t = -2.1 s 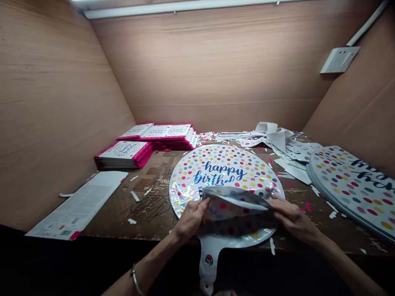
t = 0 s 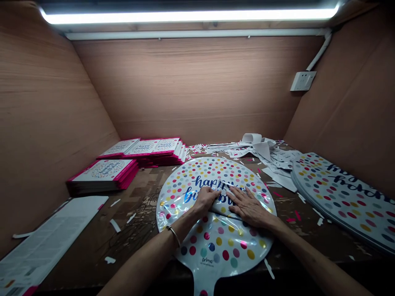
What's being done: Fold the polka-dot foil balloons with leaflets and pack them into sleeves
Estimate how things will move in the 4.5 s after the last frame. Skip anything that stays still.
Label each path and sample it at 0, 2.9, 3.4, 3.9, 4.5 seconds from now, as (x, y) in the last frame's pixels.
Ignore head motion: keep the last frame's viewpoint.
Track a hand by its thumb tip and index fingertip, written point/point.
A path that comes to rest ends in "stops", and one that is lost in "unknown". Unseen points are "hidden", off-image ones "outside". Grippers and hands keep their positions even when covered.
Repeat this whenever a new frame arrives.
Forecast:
polka-dot foil balloon: (223, 202) hidden (285, 224) (278, 216) (259, 208)
white and pink packaging sleeve: (49, 241) (221, 237) (204, 228) (202, 226) (200, 224)
left hand: (223, 188)/(218, 190) (218, 285)/(205, 260) (259, 260)/(243, 240) stops

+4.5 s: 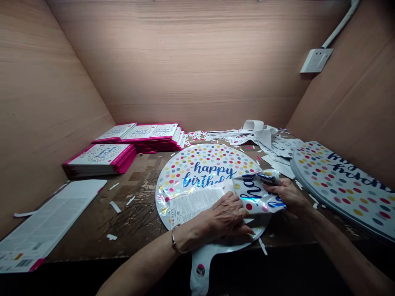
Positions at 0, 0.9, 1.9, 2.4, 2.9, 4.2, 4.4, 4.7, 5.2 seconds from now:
polka-dot foil balloon: (256, 192) (248, 197) (234, 223) hidden hidden hidden hidden hidden hidden
white and pink packaging sleeve: (197, 207) (200, 207) (208, 200) (211, 204) (205, 201) (224, 200) stops
left hand: (254, 238)/(240, 220) (253, 233)/(242, 229) (198, 204)/(196, 187) (196, 206)/(198, 189) (193, 200)/(195, 187) unknown
right hand: (260, 188)/(261, 187) (250, 183)/(252, 183) (235, 220)/(220, 217) (213, 222)/(204, 214) (215, 213)/(208, 210) (251, 215)/(252, 220) (253, 215)/(250, 219) (250, 215)/(244, 216) (258, 205)/(255, 211)

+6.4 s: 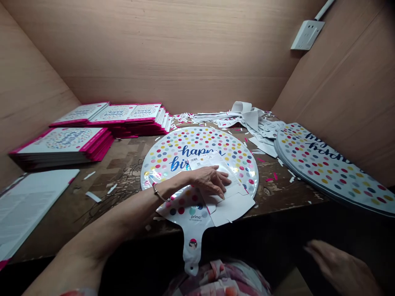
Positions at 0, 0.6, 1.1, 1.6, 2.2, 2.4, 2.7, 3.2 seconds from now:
white and pink packaging sleeve: (219, 187) (220, 190) (220, 187) (219, 181) (221, 191) (229, 194) (246, 200) (296, 218)
left hand: (225, 195)/(222, 198) (225, 195)/(224, 199) (228, 239)/(222, 212) (216, 205)/(209, 214) unknown

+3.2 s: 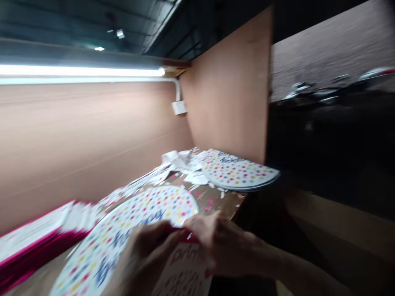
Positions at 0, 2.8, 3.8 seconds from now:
polka-dot foil balloon: (127, 234) (127, 234) outside
left hand: (182, 238)/(178, 257) (94, 263)/(92, 244) outside
right hand: (196, 255)/(185, 239) (166, 291)/(159, 283) (132, 288)/(144, 295)

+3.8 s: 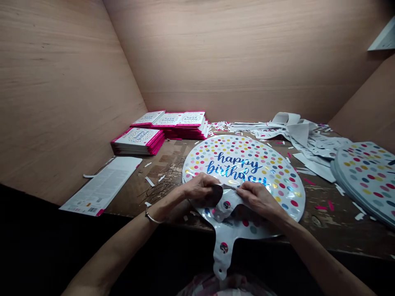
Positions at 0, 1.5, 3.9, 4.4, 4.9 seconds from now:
polka-dot foil balloon: (241, 177) (242, 139) (281, 115) (289, 198) (261, 189)
left hand: (217, 189)/(219, 192) (207, 137)/(206, 139) (197, 116)/(196, 119) (251, 215)/(261, 192) (256, 204)/(255, 206)

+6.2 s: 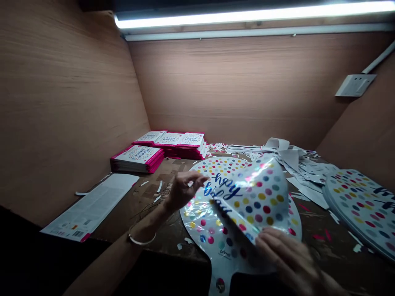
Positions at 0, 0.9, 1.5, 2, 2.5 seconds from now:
polka-dot foil balloon: (253, 201) (254, 228) (252, 216) (247, 212) (251, 201)
left hand: (213, 185)/(215, 187) (242, 250)/(244, 212) (231, 215)/(236, 222) (223, 202)/(224, 203) (246, 194)/(247, 203)
right hand: (279, 261)/(259, 246) (255, 192)/(250, 182) (263, 185)/(255, 179) (247, 229)/(232, 217) (264, 205)/(256, 205)

